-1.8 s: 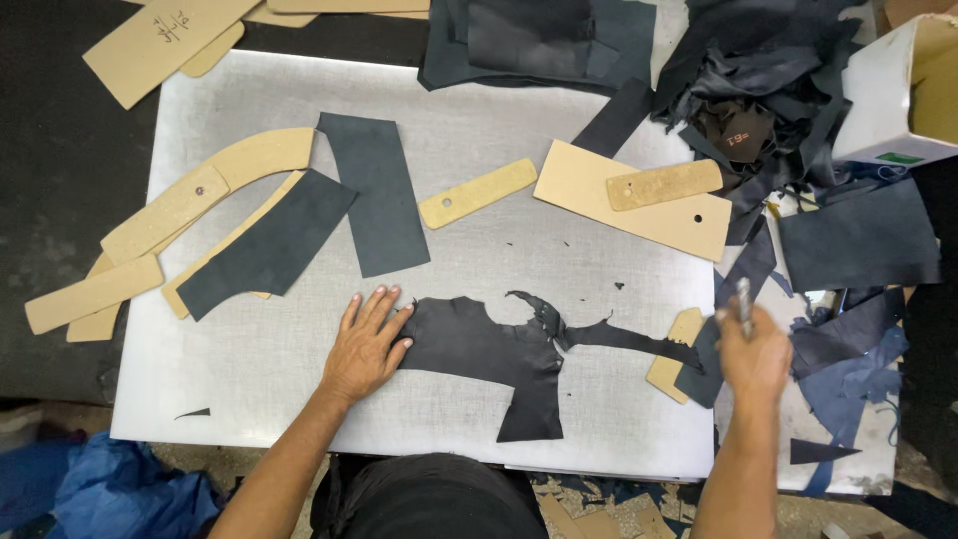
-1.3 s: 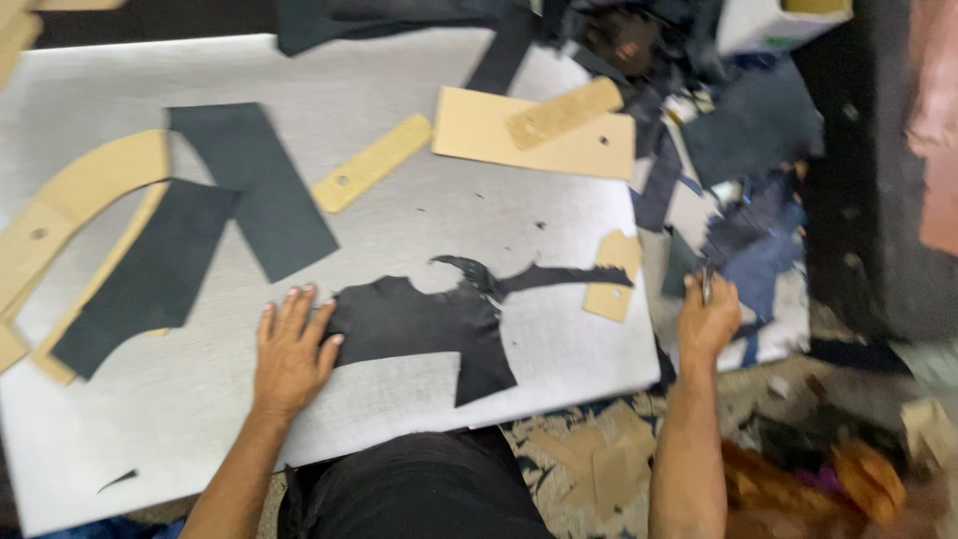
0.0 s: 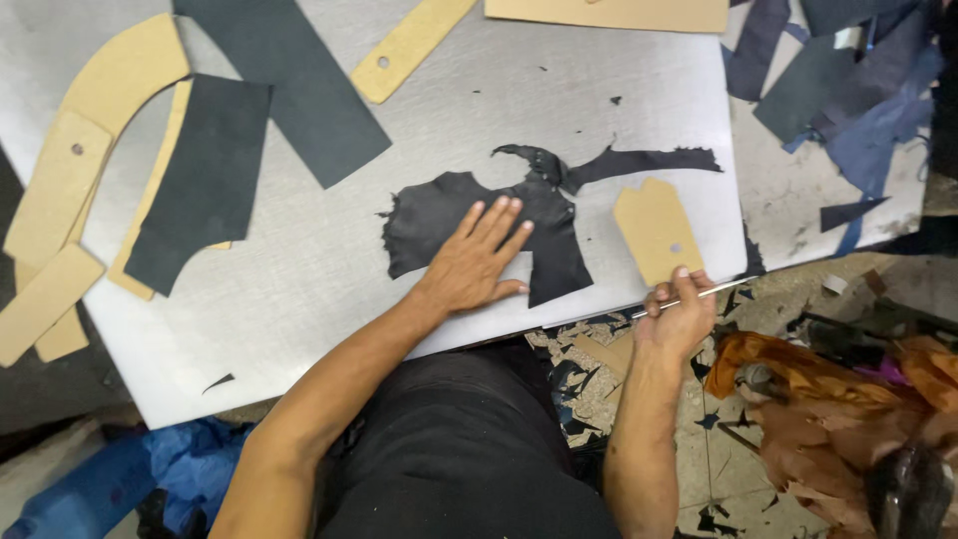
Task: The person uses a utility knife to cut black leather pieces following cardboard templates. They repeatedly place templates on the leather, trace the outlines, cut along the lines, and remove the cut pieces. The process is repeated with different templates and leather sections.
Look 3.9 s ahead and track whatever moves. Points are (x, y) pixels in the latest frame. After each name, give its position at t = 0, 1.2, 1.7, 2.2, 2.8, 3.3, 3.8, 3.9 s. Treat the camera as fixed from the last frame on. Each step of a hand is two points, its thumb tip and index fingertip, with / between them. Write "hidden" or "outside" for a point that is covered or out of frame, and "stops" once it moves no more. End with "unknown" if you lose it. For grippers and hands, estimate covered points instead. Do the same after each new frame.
metal utility knife: (696, 295) (530, 264) (437, 220) (468, 183) (554, 200) (538, 239) (452, 252) (449, 246)
small tag-shaped cardboard template: (659, 235) (478, 232) (474, 241) (488, 228) (484, 232) (483, 231) (500, 235) (503, 236)
left hand: (528, 291)/(525, 225) (442, 273)/(425, 247) (536, 302)/(505, 234) (537, 304)/(516, 238) (523, 283)/(512, 237) (486, 254)/(516, 216) (488, 225)/(501, 224) (480, 229)/(501, 230)
right hand: (681, 268)/(690, 267) (523, 261)/(526, 237) (473, 217)/(442, 204) (493, 186)/(467, 176) (584, 210)/(559, 192) (540, 260)/(540, 231) (470, 274)/(457, 250) (460, 266)/(447, 244)

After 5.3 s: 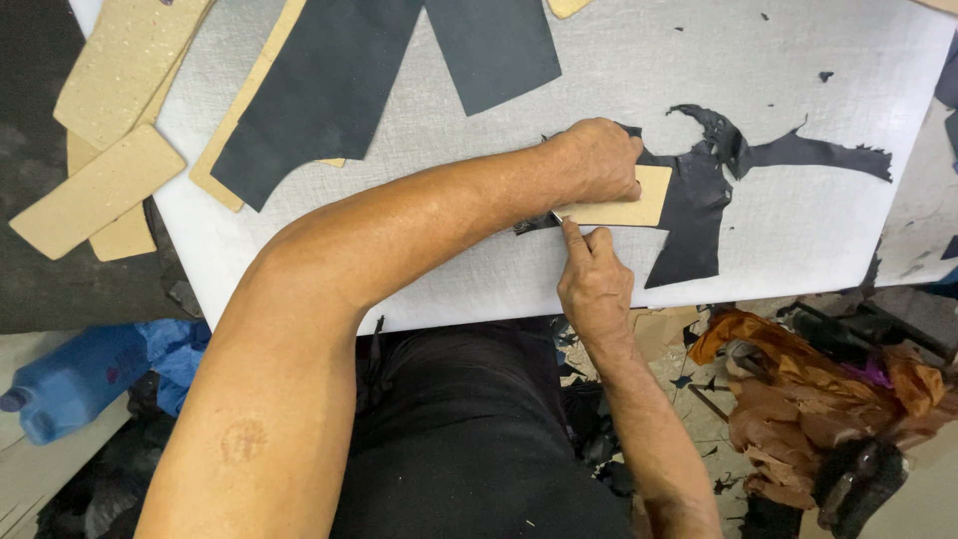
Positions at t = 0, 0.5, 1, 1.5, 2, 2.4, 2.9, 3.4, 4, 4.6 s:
metal utility knife: (561, 220) (566, 224) (668, 234) (601, 189) (956, 167) (757, 160) (690, 163) (769, 85) outside outside
small tag-shaped cardboard template: (614, 199) (620, 194) (610, 192) (585, 6) (585, 6) (585, 6) (585, 6) (585, 6) outside outside
black leather scrap with thin tail: (693, 187) (693, 187) (693, 187) (722, 158) (660, 182) (705, 177) (682, 205) hidden hidden hidden
tag-shaped black leather cutout: hidden hidden hidden (594, 198) outside outside stops
long rectangular dark leather panel: (494, 52) (494, 52) (494, 52) (494, 52) (494, 52) (494, 52) (494, 52) (494, 52) outside outside
dark leather panel with curved notch: (319, 90) (319, 90) (319, 90) (319, 90) (319, 90) (319, 90) (319, 90) (319, 90) (286, 60) hidden
cardboard template with curved notch: (244, 97) (244, 97) (244, 97) (244, 97) (244, 97) (244, 97) (244, 97) (244, 97) (259, 72) hidden
narrow rounded cardboard strip: (569, 6) (569, 6) (569, 6) (569, 6) (569, 6) (569, 6) (569, 6) (569, 6) outside outside
left hand: (585, 191)/(611, 195) (587, 191)/(619, 193) (579, 173)/(630, 149) (567, 135)/(562, 98) (513, 138)/(512, 121) (542, 134)/(523, 119) (634, 204)/(617, 185) (605, 168)/(629, 153) outside outside
right hand: (578, 253)/(572, 224) (599, 242)/(580, 219) (699, 256)/(687, 229) (614, 211)/(621, 202) (925, 173)/(952, 172) (745, 169)/(782, 137) (689, 179)/(699, 177) (703, 295)/(709, 294) outside outside

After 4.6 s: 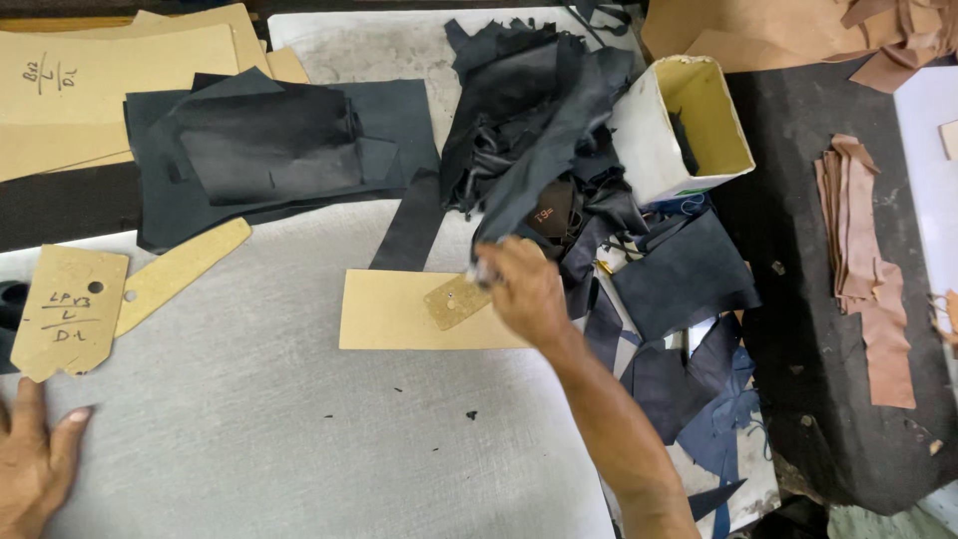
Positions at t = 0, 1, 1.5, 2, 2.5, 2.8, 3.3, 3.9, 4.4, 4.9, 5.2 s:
metal utility knife: (479, 274) (496, 267) outside (450, 500) (467, 508) (476, 527) (506, 507) (548, 449) (580, 433) stops
long ragged black leather scrap: (546, 165) (420, 364) outside (264, 506) (268, 506) (274, 516) (304, 510) (298, 494) (291, 480) (315, 508) (294, 528)
left hand: (87, 403)/(31, 377) (381, 416)/(363, 411) outside outside/(89, 526) outside outside outside/(267, 531) outside/(501, 464) (371, 537)/(361, 469) outside outside
right hand: (505, 274)/(488, 253) (495, 256)/(504, 237) outside/(317, 532) (476, 459)/(500, 441) (487, 468)/(509, 468) (483, 473)/(497, 474) (503, 465)/(521, 461) (542, 420)/(563, 415) (399, 529)/(399, 475) (440, 473)/(473, 423) (393, 455)/(418, 405)

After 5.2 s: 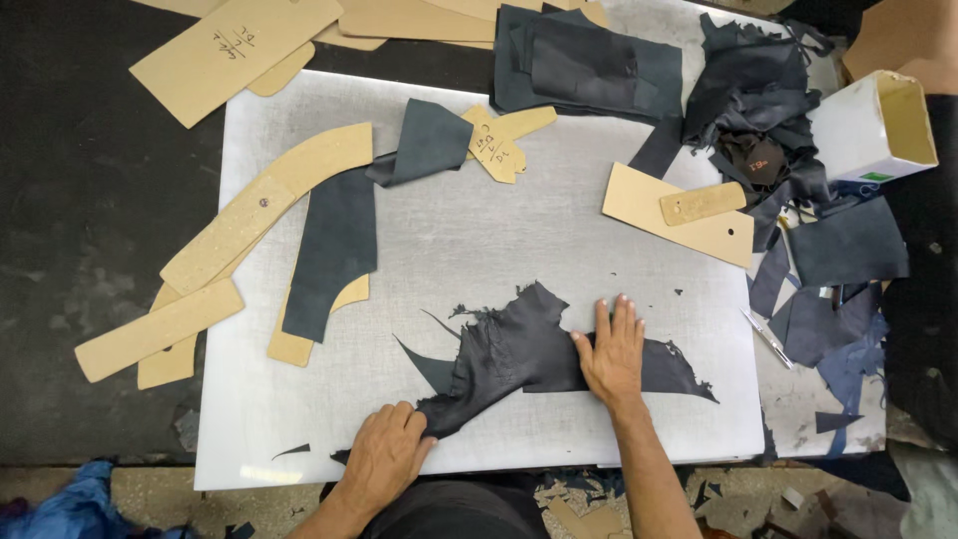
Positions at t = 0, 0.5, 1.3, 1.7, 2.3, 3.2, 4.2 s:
long ragged black leather scrap: (516, 352) (542, 354) (542, 354) (542, 354) (542, 354) (542, 354) (507, 356)
small dark leather piece: hidden hidden (629, 55) (713, 173) (571, 66) hidden hidden
left hand: (433, 445)/(419, 433) (551, 154)/(536, 142) (650, 112)/(649, 96) (704, 187)/(740, 172) (544, 66)/(530, 45) (516, 271)/(517, 251) (411, 421)/(391, 416)
right hand: (576, 333)/(605, 300) (599, 296)/(633, 272) (595, 311)/(632, 286) (594, 313)/(629, 287) (595, 311)/(629, 286) (623, 301)/(648, 279) (483, 405)/(487, 345)

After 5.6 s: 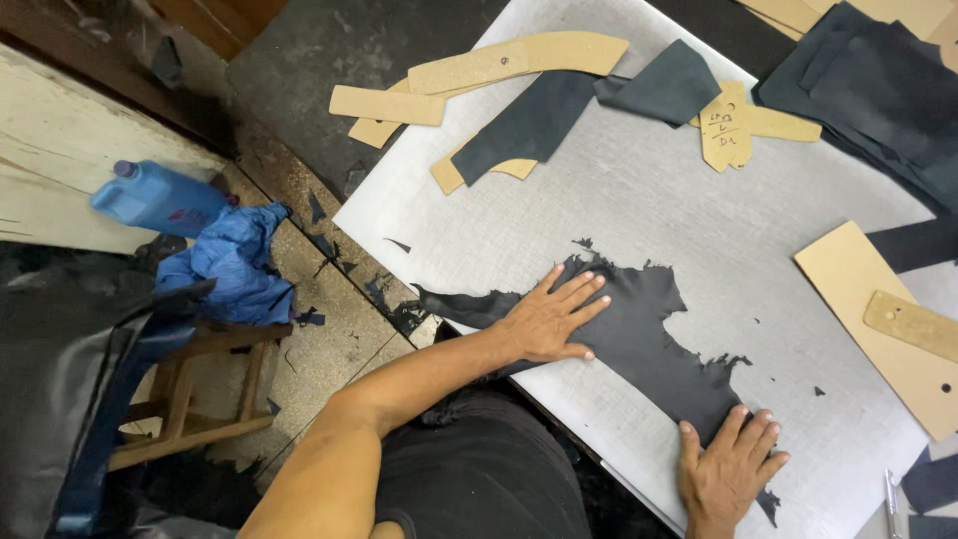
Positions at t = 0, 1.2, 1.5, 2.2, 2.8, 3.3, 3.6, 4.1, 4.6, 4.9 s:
small tag-shaped cardboard template: (726, 127) (726, 127) (733, 125) (684, 151) (503, 328) (561, 443) (547, 444) (686, 429) (691, 419) (689, 418)
dark leather panel with curved notch: (527, 124) (539, 80) (489, 130) stops
cardboard template with curved notch: (482, 171) (579, 114) (529, 160) stops
left hand: (594, 361)/(607, 298) (535, 161)/(549, 136) (709, 163)/(736, 146) (665, 127)/(670, 110) (466, 314)/(478, 291) (523, 418)/(534, 400) (510, 421)/(519, 402) (647, 398)/(661, 371) (636, 409)/(652, 393) (628, 405)/(644, 389)
right hand: (685, 424)/(746, 411) (775, 486)/(781, 489) (774, 478)/(785, 486) (776, 466)/(786, 475) (781, 502)/(790, 497) (655, 455)/(657, 439) (583, 477)/(589, 448) (727, 473)/(733, 463) (699, 470)/(710, 461) (700, 469)/(712, 462)

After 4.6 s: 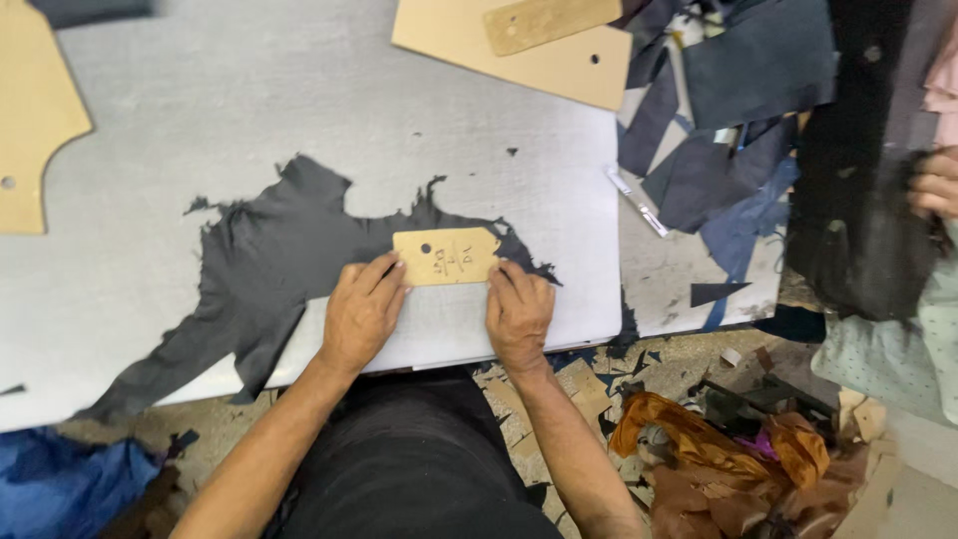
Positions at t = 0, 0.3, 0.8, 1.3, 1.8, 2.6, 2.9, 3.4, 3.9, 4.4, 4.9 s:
metal utility knife: (636, 201) (636, 201) (636, 201) (621, 185) (636, 251) (462, 224) (416, 231) (517, 239) (531, 265) (503, 293) (525, 311)
small tag-shaped cardboard template: (446, 256) (444, 256) (443, 257) (450, 256) (453, 251) (451, 254) (441, 256) (456, 259) (456, 262) stops
left hand: (406, 288)/(402, 264) (401, 289)/(397, 266) (400, 289)/(394, 266) (485, 368)/(487, 322) (497, 342)/(469, 271) (503, 334)/(475, 260) (497, 338)/(479, 274) (478, 295)/(486, 247) (456, 279)/(496, 242) (448, 281)/(501, 255) (456, 283)/(507, 270)
right hand: (493, 283)/(493, 270) (489, 284)/(491, 272) (499, 286)/(500, 273) (634, 214)/(636, 193) (627, 247)/(640, 236) (497, 242)/(475, 221) (451, 249)/(429, 223) (553, 260)/(540, 242) (547, 295)/(546, 271) (499, 322)/(512, 301) (526, 331)/(537, 310)

